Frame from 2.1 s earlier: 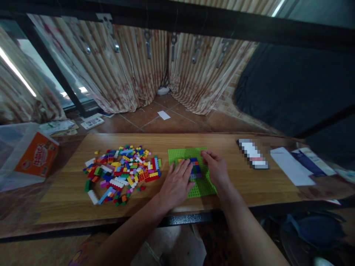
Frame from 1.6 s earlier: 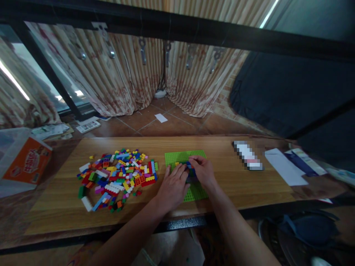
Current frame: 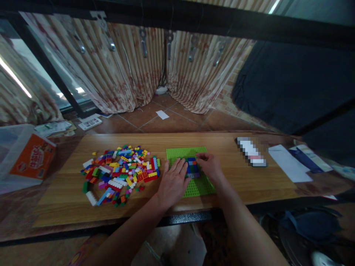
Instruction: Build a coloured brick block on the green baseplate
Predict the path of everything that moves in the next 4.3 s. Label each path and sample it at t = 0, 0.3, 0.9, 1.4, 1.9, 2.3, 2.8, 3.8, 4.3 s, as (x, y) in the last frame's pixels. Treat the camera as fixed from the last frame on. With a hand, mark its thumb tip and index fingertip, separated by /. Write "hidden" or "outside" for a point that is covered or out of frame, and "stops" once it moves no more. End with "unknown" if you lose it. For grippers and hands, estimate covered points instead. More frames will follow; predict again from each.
left hand: (190, 178)/(188, 164) (189, 178)/(191, 167) (189, 178)/(191, 167) (189, 178)/(192, 167) (187, 179)/(185, 166) (187, 178)/(182, 165) (187, 180)/(183, 170) (98, 160)/(98, 164) (104, 176)/(96, 177)
right hand: (197, 159)/(195, 156) (195, 157)/(196, 156) (195, 157)/(196, 155) (195, 158)/(196, 155) (195, 154)/(193, 154) (184, 156)/(182, 158) (182, 159)/(182, 153) (173, 164)/(177, 151) (175, 165)/(179, 154)

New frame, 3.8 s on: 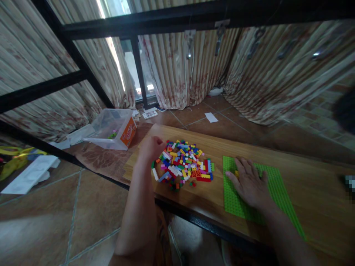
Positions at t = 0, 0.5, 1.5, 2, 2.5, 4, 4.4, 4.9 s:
small red brick: hidden hidden (241, 170) (248, 174) (267, 174) (258, 177) stops
left hand: (166, 145)/(164, 148) (165, 158)/(159, 157) (238, 170)/(241, 163) (242, 173)/(245, 167) (240, 169)/(239, 167) (239, 176)/(239, 174) (238, 177)/(238, 174) (236, 177)/(237, 175)
right hand: (230, 172)/(235, 160) (232, 174)/(237, 163) (240, 178)/(238, 164) (249, 178)/(246, 172) (268, 179)/(264, 170) (259, 181)/(255, 179) (259, 182)/(255, 176) (255, 183)/(252, 174)

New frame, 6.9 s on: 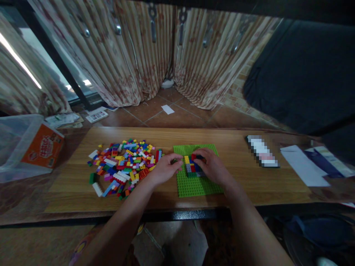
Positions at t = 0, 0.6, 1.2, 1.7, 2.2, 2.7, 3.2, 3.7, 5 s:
small red brick: (194, 157) (191, 158) (187, 158) (186, 157) (186, 157) (186, 157) (187, 158) (187, 157) hidden
left hand: (183, 163)/(184, 160) (183, 163)/(185, 161) (183, 163)/(185, 160) (183, 163)/(185, 160) (182, 163)/(187, 157) (182, 163)/(187, 157) (182, 164)/(187, 157) (182, 168)/(187, 157) (183, 162)/(183, 150)
right hand: (195, 160)/(191, 156) (193, 160)/(188, 156) (187, 162)/(187, 159) (189, 159)/(187, 157) (190, 157)/(188, 158) (190, 158)/(187, 158) (190, 158)/(186, 158) (190, 158)/(186, 157) (183, 164)/(180, 160)

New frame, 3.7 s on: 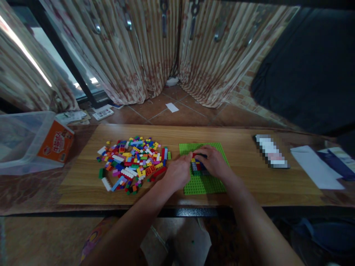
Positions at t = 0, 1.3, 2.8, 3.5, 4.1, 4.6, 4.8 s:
lime green brick: hidden (189, 157) (200, 153) stops
left hand: (188, 165)/(192, 155) (190, 159)/(189, 148) (190, 159)/(190, 148) (194, 163)/(200, 153) (192, 164)/(198, 155) (191, 163)/(196, 154) (191, 163)/(197, 152)
right hand: (195, 156)/(192, 155) (189, 161)/(186, 157) (204, 154)/(200, 151) (201, 156)/(197, 152) (200, 155)/(197, 153) (205, 150)/(200, 150) (204, 152)/(199, 152)

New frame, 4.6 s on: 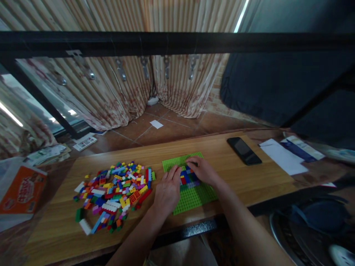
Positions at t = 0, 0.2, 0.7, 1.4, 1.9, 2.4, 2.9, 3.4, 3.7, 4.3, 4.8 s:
left hand: (177, 180)/(180, 169) (177, 179)/(180, 167) (175, 180)/(180, 169) (175, 179)/(180, 169) (175, 179)/(180, 169) (174, 180)/(180, 169) (175, 180)/(180, 170) (175, 180)/(180, 170) (176, 179)/(181, 169) (180, 182)/(179, 167) (185, 192)/(180, 169)

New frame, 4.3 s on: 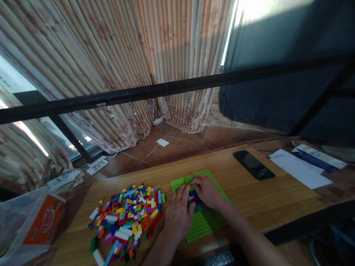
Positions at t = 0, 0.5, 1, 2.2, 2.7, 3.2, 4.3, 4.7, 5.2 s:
dark green brick: (93, 245) (93, 245) (93, 245) (93, 245) (93, 245) (93, 245) (93, 247) (96, 222) (183, 198)
left hand: (191, 204)/(189, 187) (197, 214)/(190, 189) (197, 215)/(190, 189) (196, 216)/(192, 191) (199, 215)/(194, 191) (199, 215)/(193, 192) (97, 248)/(93, 253) (103, 220)/(106, 213) (183, 200)/(182, 191)
right hand: (196, 184)/(191, 187) (195, 184)/(191, 187) (195, 185)/(191, 188) (195, 184)/(193, 188) (195, 184)/(193, 188) (196, 186)/(194, 188) (197, 186)/(198, 186) (199, 180)/(198, 179) (186, 206)/(180, 196)

